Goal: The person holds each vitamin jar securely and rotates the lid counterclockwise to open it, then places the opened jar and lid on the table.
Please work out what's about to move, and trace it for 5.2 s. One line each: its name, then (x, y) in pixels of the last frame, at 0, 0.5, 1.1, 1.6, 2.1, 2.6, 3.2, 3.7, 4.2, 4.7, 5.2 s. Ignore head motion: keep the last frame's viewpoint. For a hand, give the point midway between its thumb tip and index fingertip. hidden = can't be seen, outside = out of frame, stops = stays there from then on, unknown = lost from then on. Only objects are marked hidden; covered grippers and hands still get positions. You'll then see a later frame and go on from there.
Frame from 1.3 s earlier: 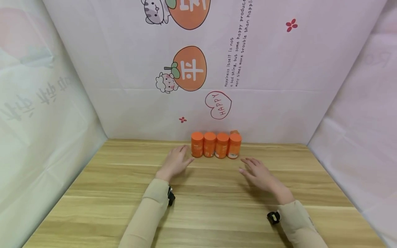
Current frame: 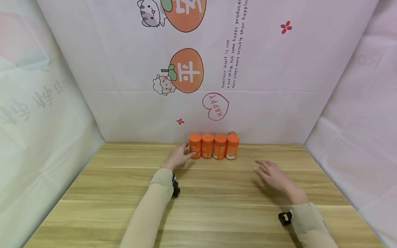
orange vitamin jar with screw lid: (195, 146) (195, 147) (195, 146) (195, 147) (192, 148) (192, 149) (193, 150) (194, 152) (196, 156) (199, 160) (202, 164)
left hand: (196, 148) (199, 149) (199, 147) (199, 147) (197, 148) (196, 151) (197, 152) (197, 155) (199, 159) (202, 165) (205, 168)
right hand: (259, 164) (263, 165) (264, 165) (263, 165) (260, 164) (254, 165) (247, 164) (239, 164) (232, 163) (226, 163) (221, 161)

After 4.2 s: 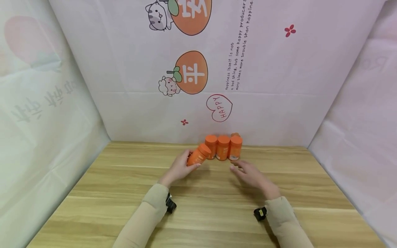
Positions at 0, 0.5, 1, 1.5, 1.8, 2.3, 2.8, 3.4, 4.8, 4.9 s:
orange vitamin jar with screw lid: (199, 156) (203, 160) (205, 164) (207, 166) (207, 167) (209, 171) (210, 171) stops
left hand: (202, 159) (205, 165) (208, 168) (209, 170) (210, 172) (212, 175) stops
right hand: (234, 164) (229, 163) (224, 162) (221, 160) (220, 159) (217, 161) (218, 162) (219, 164) stops

